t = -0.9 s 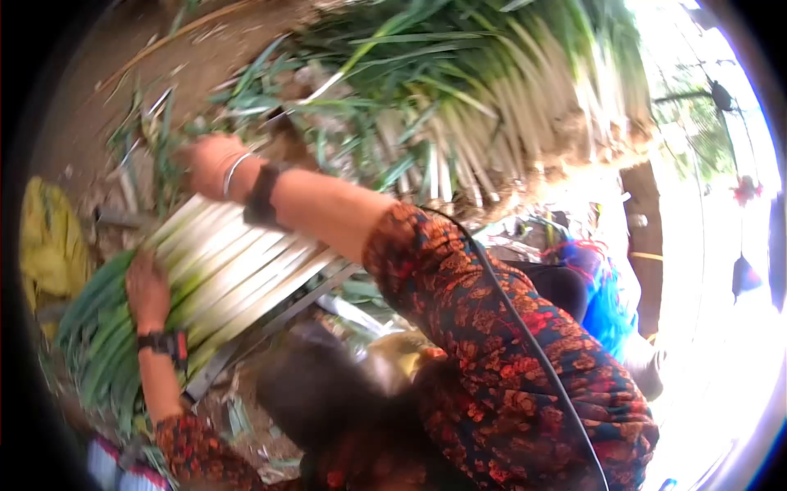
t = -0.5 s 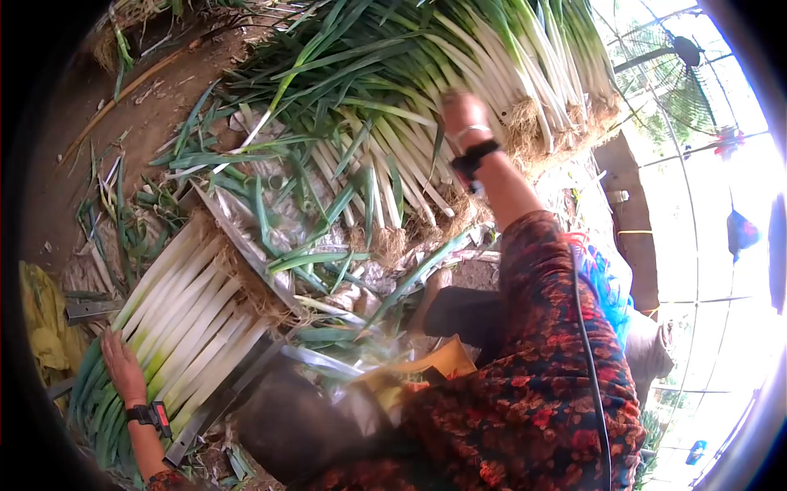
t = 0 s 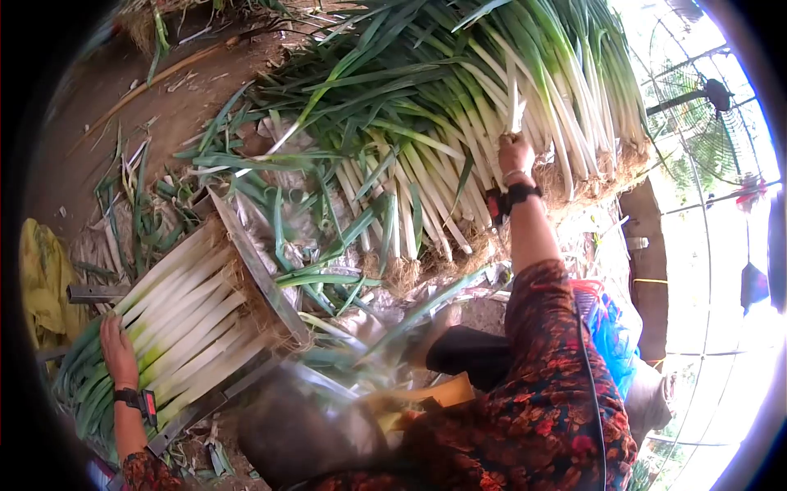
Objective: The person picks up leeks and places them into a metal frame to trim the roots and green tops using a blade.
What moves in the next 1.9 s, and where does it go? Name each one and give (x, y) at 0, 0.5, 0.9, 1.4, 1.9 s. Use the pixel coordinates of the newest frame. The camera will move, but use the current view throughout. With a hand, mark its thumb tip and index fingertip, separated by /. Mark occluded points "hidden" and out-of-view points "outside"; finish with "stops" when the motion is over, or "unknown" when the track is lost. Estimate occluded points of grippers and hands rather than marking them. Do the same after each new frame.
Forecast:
leek with white stalk and green leaves: (512, 71) (427, 166) (405, 193) (323, 180) (56, 357)
left hand: (119, 335)/(115, 319) (120, 333)/(115, 316) (120, 332)/(116, 315) (122, 332)/(114, 320) (119, 349)/(112, 343)
right hand: (504, 136)/(511, 139) (364, 313)/(369, 312) (363, 275)/(373, 281) (334, 307)/(337, 301) (106, 345)/(94, 323)

